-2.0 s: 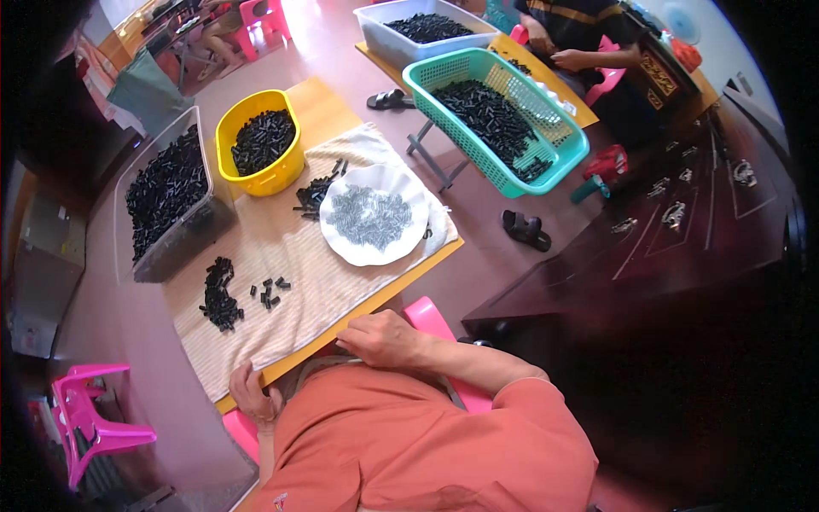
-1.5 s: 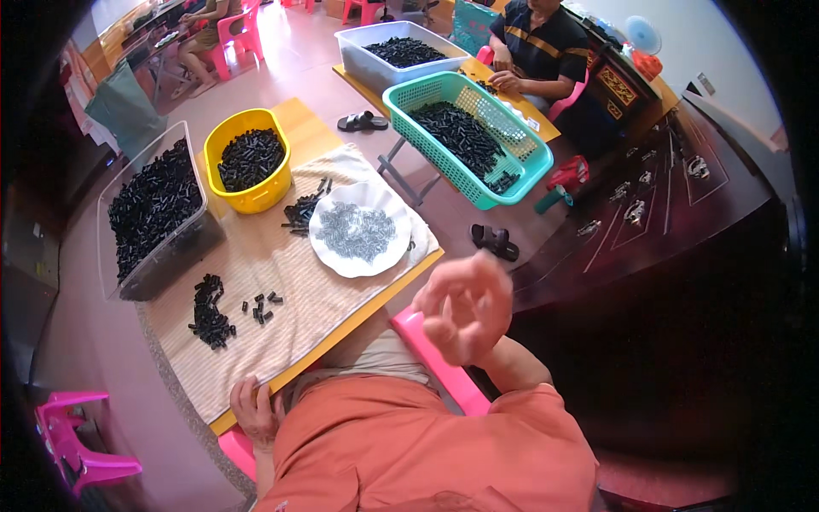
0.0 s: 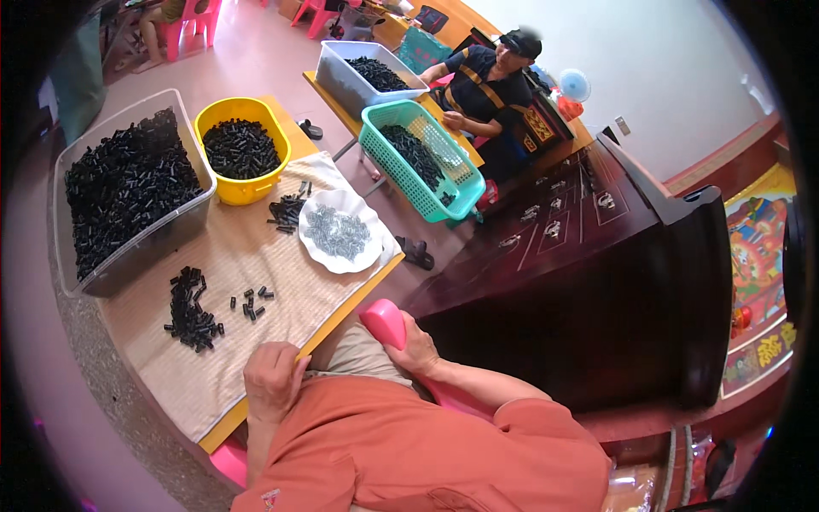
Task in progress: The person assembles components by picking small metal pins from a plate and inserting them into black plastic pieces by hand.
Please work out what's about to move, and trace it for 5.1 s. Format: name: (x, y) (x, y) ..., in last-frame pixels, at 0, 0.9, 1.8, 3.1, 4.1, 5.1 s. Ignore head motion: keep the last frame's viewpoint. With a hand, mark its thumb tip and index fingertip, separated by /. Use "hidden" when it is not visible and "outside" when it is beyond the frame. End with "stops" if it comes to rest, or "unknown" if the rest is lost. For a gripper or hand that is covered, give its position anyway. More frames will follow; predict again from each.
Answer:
left hand: (304, 362)/(296, 355) (296, 362)/(294, 347) (299, 357)/(292, 344) (304, 361)/(291, 343) (295, 348)/(287, 346) (293, 346)/(286, 346)
right hand: (388, 343)/(401, 310) (353, 346)/(351, 326) (311, 323)/(301, 309) (345, 312)/(337, 297) (304, 286)/(300, 278) (272, 290)/(269, 281)

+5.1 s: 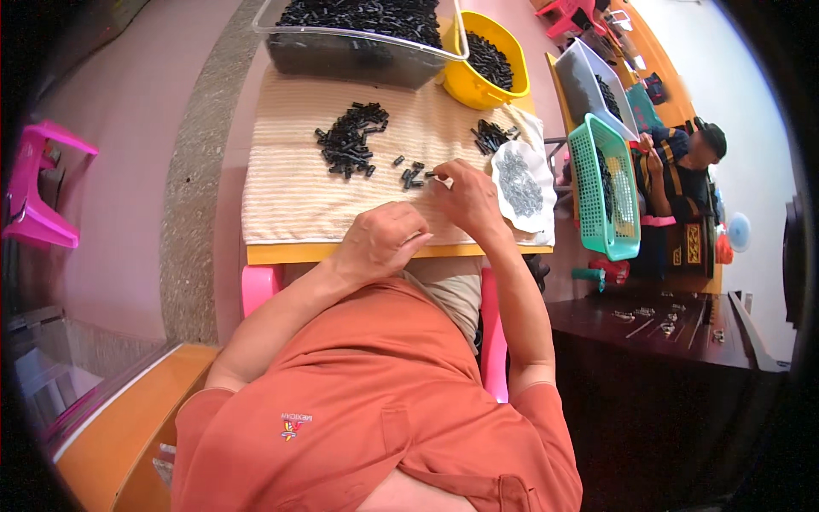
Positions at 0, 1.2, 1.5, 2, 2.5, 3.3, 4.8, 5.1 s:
small black plastic piece: hidden hidden hidden (372, 155) (398, 156) (408, 195) (412, 220) (409, 220)
left hand: (425, 237)/(419, 231) (431, 239)/(425, 236) (428, 237)/(424, 234) (428, 236)/(425, 231) (417, 211)/(413, 208) (398, 186)/(399, 186) (402, 216)/(398, 211) (401, 216)/(396, 209)
right hand: (436, 182)/(439, 173) (361, 167)/(365, 154) (360, 167)/(366, 153) (372, 163)/(378, 154) (398, 164)/(401, 158) (405, 208)/(409, 194) (408, 231)/(416, 216) (407, 234)/(411, 216)

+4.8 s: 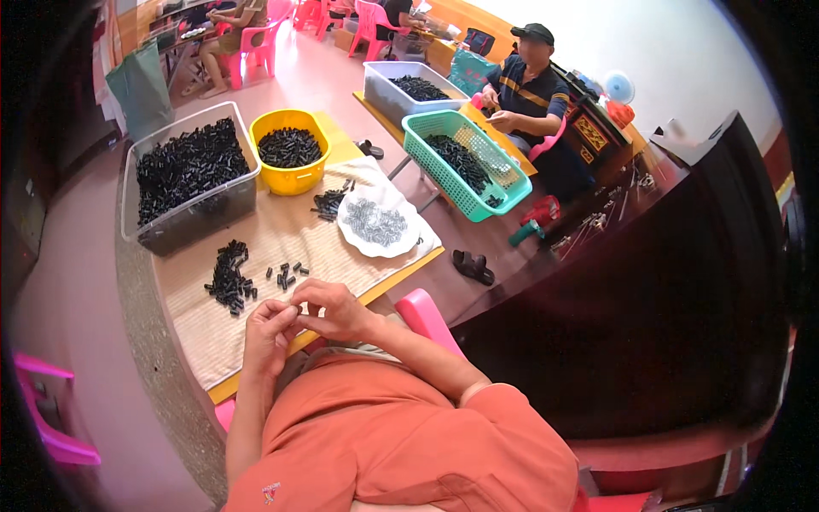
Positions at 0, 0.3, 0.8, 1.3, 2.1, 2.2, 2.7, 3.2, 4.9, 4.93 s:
small black plastic piece: (298, 308) (297, 310) (300, 306) (303, 308) (306, 310) (306, 310) (307, 311) (309, 311) stops
small metal pin: hidden hidden hidden hidden hidden hidden hidden (393, 224) (320, 308) (320, 308)
left hand: (291, 310)/(286, 308) (291, 311)/(286, 307) (295, 309)/(290, 305) (299, 311)/(294, 307) (304, 313)/(298, 310) (304, 313)/(298, 310) (306, 313)/(300, 312) (307, 313)/(302, 311) (316, 316)/(311, 311) (314, 315)/(310, 311)
right hand: (300, 318)/(297, 305) (301, 321)/(295, 306) (380, 248)/(380, 236) (401, 239)/(401, 231) (391, 239)/(391, 232) (390, 238)/(390, 231) (393, 233)/(389, 230) (394, 226)/(394, 222) (327, 310)/(320, 303) (328, 310)/(319, 301)

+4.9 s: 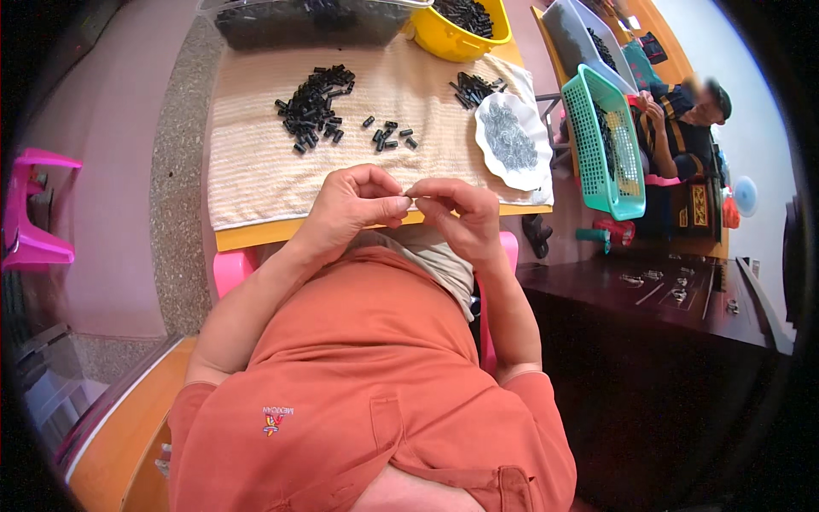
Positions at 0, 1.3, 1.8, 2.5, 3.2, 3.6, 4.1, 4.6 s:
small black plastic piece: (407, 196) (404, 182) (403, 180) (400, 177) (391, 166) (395, 177) (402, 200) (399, 187)
small black plastic piece: hidden hidden hidden (341, 135) (401, 166) (402, 177) (406, 199) (403, 187)
left hand: (403, 202)/(399, 194) (400, 189)/(395, 183) (402, 189)/(397, 182) (398, 184)/(392, 180) (387, 174)/(383, 169) (393, 185)/(385, 168) (401, 206)/(395, 180) (396, 194)/(388, 172)
right hand: (420, 205)/(418, 190) (361, 132)/(357, 117) (359, 137)/(355, 131) (353, 134)/(345, 125) (406, 171)/(400, 162) (408, 179)/(404, 173) (412, 201)/(407, 195) (408, 194)/(405, 186)

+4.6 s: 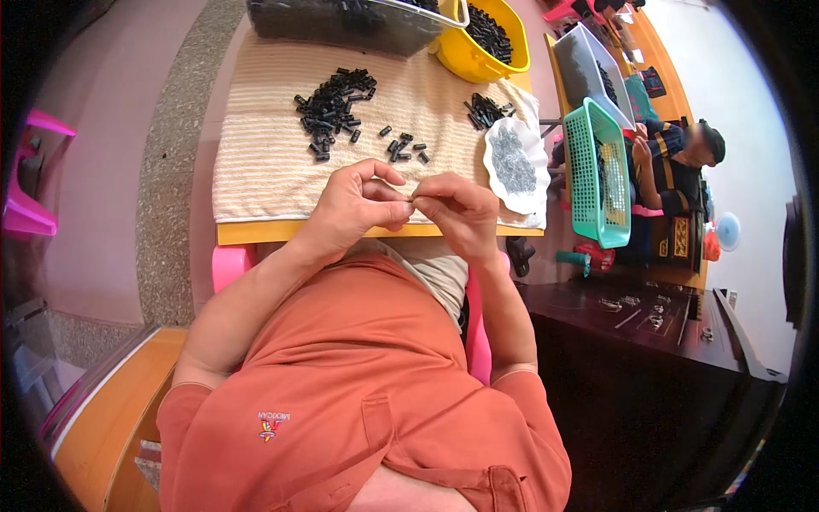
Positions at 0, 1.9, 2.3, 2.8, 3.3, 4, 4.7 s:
small black plastic piece: (409, 200) (471, 141) hidden hidden hidden hidden hidden
small black plastic piece: (413, 200) (474, 139) hidden hidden hidden hidden hidden
small black plastic piece: hidden (375, 130) (375, 130) (375, 130) (375, 130) (357, 135) (386, 164)
left hand: (407, 207)/(401, 184) (406, 191)/(398, 186) (404, 193)/(397, 192) (409, 197)/(403, 195) (416, 206)/(410, 202) (413, 197)/(406, 197) (387, 170)/(379, 159)
right hand: (417, 207)/(415, 199) (464, 146)/(478, 128) (521, 45)/(536, 35) (456, 88)/(460, 76) (367, 143)/(365, 125) (358, 146)/(363, 127) (393, 184)/(397, 160)

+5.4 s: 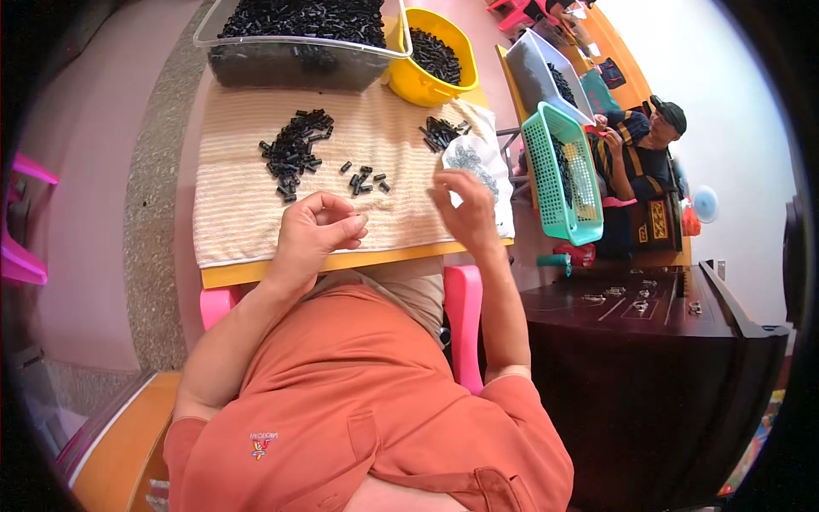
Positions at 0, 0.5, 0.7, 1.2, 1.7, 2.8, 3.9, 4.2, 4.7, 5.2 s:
small black plastic piece: (363, 216) (366, 218) (366, 218) (366, 217) (369, 219) (377, 236) (379, 236) (378, 234) (375, 232) (363, 220)
small metal pin: hidden hidden hidden (468, 173) (473, 173) (381, 234) hidden hidden hidden hidden
small black plastic piece: hidden hidden hidden hidden hidden hidden hidden (313, 167) (317, 159) (374, 177)
left hand: (361, 218)/(352, 214) (364, 221)/(356, 219) (364, 220)/(355, 219) (364, 221)/(356, 220) (364, 223)/(358, 221) (376, 242)/(367, 223) (381, 243)/(373, 234) (382, 243)/(375, 233) (383, 241)/(375, 231) (366, 225)/(358, 221)
right hand: (433, 193)/(439, 178) (464, 183)/(468, 168) (467, 182)/(466, 174) (472, 178)/(473, 174) (478, 178)/(478, 174) (385, 236)/(380, 234) (349, 181)/(348, 167) (320, 173)/(316, 162) (338, 168)/(329, 155) (377, 182)/(373, 169)

